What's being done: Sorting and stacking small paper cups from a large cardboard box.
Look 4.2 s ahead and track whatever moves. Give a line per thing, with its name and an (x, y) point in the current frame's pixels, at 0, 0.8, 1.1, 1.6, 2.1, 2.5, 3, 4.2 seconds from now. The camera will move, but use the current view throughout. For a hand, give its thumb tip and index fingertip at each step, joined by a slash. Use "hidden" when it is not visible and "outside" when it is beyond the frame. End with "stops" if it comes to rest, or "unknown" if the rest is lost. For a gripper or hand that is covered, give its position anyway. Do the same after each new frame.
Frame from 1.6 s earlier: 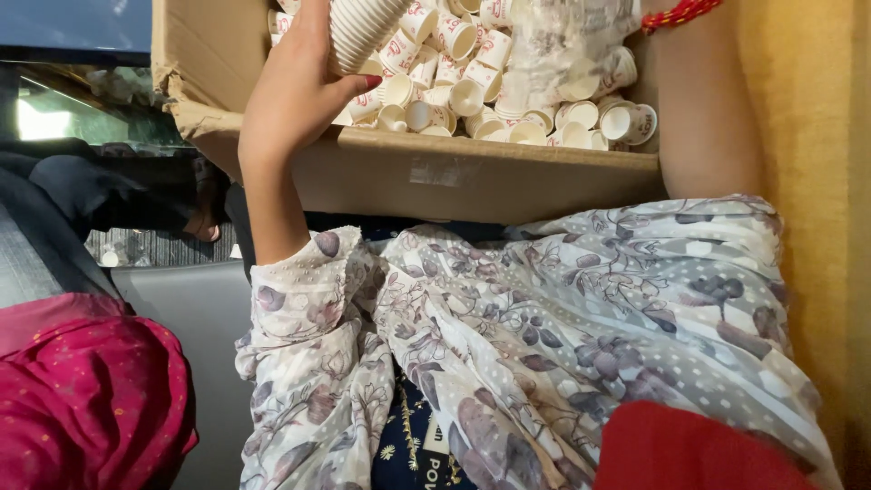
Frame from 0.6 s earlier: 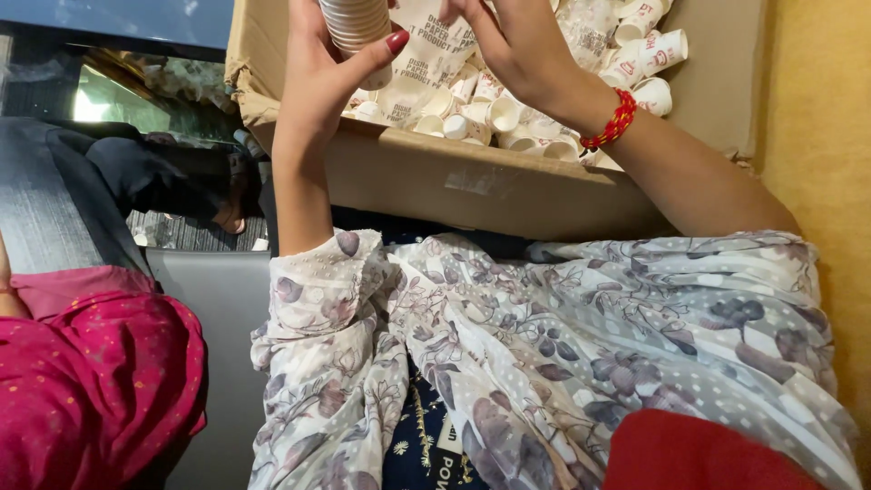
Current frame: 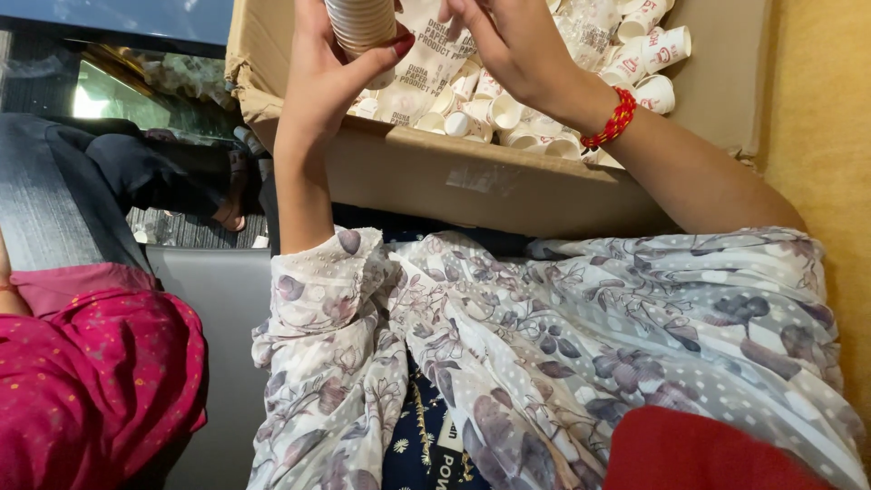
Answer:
tall stack of paper cups: (363, 24) (377, 29) (376, 31) (367, 1) (399, 20) (444, 18) (425, 3) (443, 13)
clear printed plastic sleeve: (425, 61) (446, 59) (446, 35) (425, 72) (445, 61) hidden hidden hidden
left hand: (396, 50)/outside (414, 56)/outside (412, 60)/outside (404, 24)/outside (429, 50)/outside (420, 64)/outside (419, 45)/(389, 13) (392, 28)/(385, 3)
right hand: outside/(456, 15) (445, 28)/(440, 16) unknown

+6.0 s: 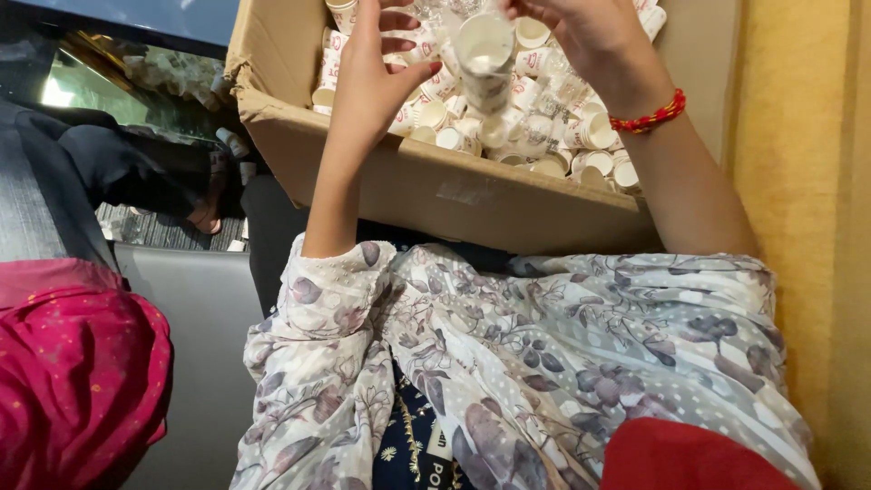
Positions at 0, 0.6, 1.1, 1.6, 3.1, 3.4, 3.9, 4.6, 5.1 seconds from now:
tall stack of paper cups: hidden (441, 61) (442, 74) (444, 82) (417, 56) (433, 70) (427, 86) (405, 59) (406, 34)
clear printed plastic sleeve: hidden (441, 61) (442, 74) (444, 82) (417, 61) (433, 76) (427, 86) (405, 65) (406, 34)
left hand: (432, 62)/outside (461, 113)/(457, 35) (459, 112)/(439, 32) (456, 115)/(436, 49) (441, 79)/(413, 19) (450, 102)/(429, 35) (446, 108)/(434, 40) (429, 75)/(394, 10) (386, 37)/outside

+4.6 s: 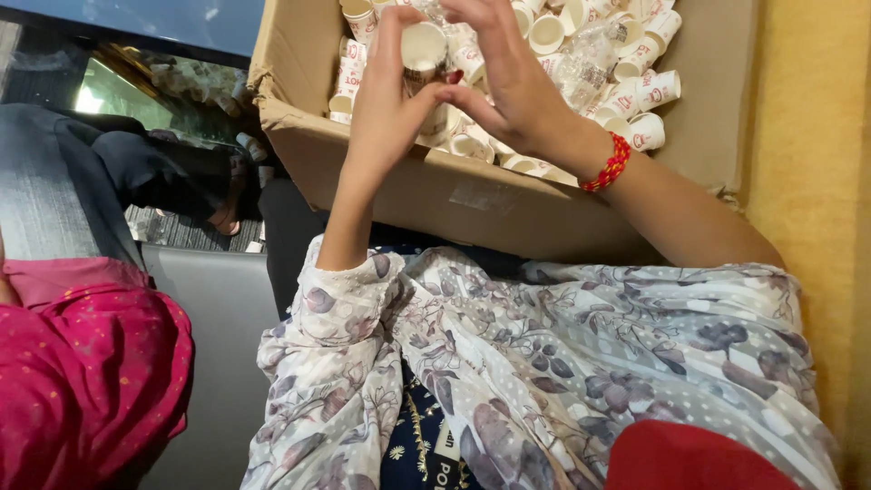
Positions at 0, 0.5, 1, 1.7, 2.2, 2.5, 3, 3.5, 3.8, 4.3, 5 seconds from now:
tall stack of paper cups: (425, 68) (420, 46) outside outside outside outside stops
clear printed plastic sleeve: (425, 73) (420, 46) outside outside outside outside stops
stack of white paper cups: hidden hidden hidden hidden hidden hidden hidden hidden hidden (435, 74) (399, 38)
left hand: (448, 83)/(416, 20) (407, 47)/(345, 8) (440, 82)/(401, 12) outside outside outside (384, 27)/outside (399, 112)/(390, 57) (401, 110)/(391, 52) (448, 103)/outside (407, 68)/(393, 17)
right hand: (439, 100)/(447, 22) (484, 80)/(474, 31) (514, 3)/outside (412, 210)/(364, 130) (415, 213)/(369, 138) (399, 192)/(368, 133) (459, 146)/(425, 120) (453, 154)/(440, 145) (456, 128)/(438, 111) (444, 72)/(430, 22) (451, 47)/(446, 31)

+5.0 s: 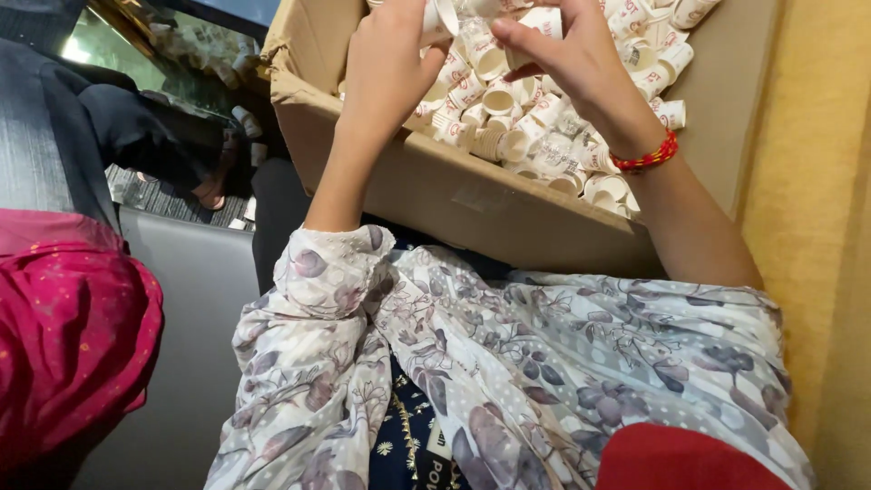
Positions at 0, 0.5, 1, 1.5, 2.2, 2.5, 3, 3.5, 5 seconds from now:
stack of white paper cups: (438, 19) (466, 69) (460, 66) (461, 58) (455, 93) (460, 90) (447, 73) (451, 53) (486, 72)
left hand: (440, 50)/outside (465, 79)/(483, 13) (465, 82)/(469, 28) (483, 102)/(451, 32) (452, 131)/(446, 82) (454, 131)/(443, 81) (448, 120)/(439, 61) (450, 101)/(438, 31) (460, 111)/(453, 52)
right hand: (496, 33)/(491, 18) (472, 96)/(465, 74) (471, 122)/(461, 107) (488, 27)/(509, 16) (504, 108)/(519, 72) (484, 144)/(485, 108) (487, 126)/(472, 105) (470, 26)/(467, 50) (517, 62)/(503, 36)

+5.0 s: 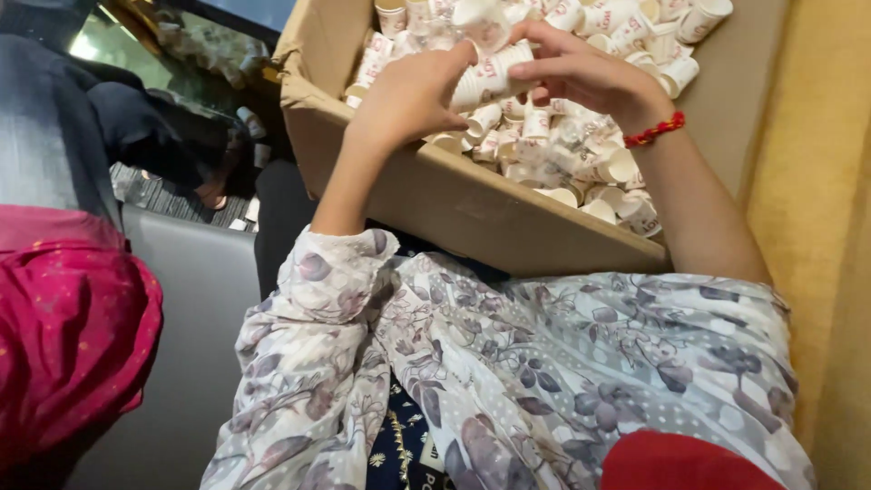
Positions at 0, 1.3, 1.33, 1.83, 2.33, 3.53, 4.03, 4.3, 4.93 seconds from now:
stack of white paper cups: (487, 79) (485, 55) (486, 53) (483, 57) (470, 47) (483, 23) (398, 4) (412, 10) (419, 29)
left hand: (461, 117)/(455, 59) (465, 104)/(473, 2) (466, 104)/outside (476, 102)/outside (475, 85)/(474, 25) (474, 75)/outside outside outside (458, 44)/outside
right hand: (519, 70)/(505, 43) (533, 28)/outside (531, 28)/outside (534, 32)/outside (540, 49)/(536, 34) outside (559, 36)/(562, 20) (534, 25)/(537, 3) (451, 55)/outside

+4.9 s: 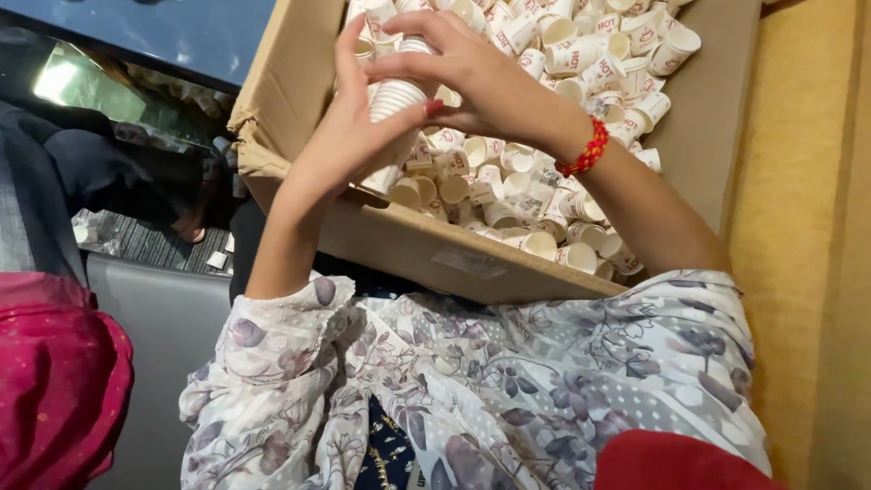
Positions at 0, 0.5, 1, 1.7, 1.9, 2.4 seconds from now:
stack of white paper cups: (395, 109) (483, 30) (482, 41) (410, 62) (386, 66) (349, 62)
clear plastic sleeve: hidden (423, 70) (423, 70) (342, 93) (337, 91) (323, 87)
left hand: (432, 121)/(360, 9) (356, 47)/(361, 17) (359, 49)/(358, 12) (316, 118)/(310, 90) (309, 110)/(308, 89) (310, 100)/(305, 77)
right hand: (427, 127)/(379, 71) (507, 40)/(506, 33) (522, 46)/(526, 29) (445, 78)/(440, 29) (429, 76)/(419, 30) (367, 62)/(367, 19)

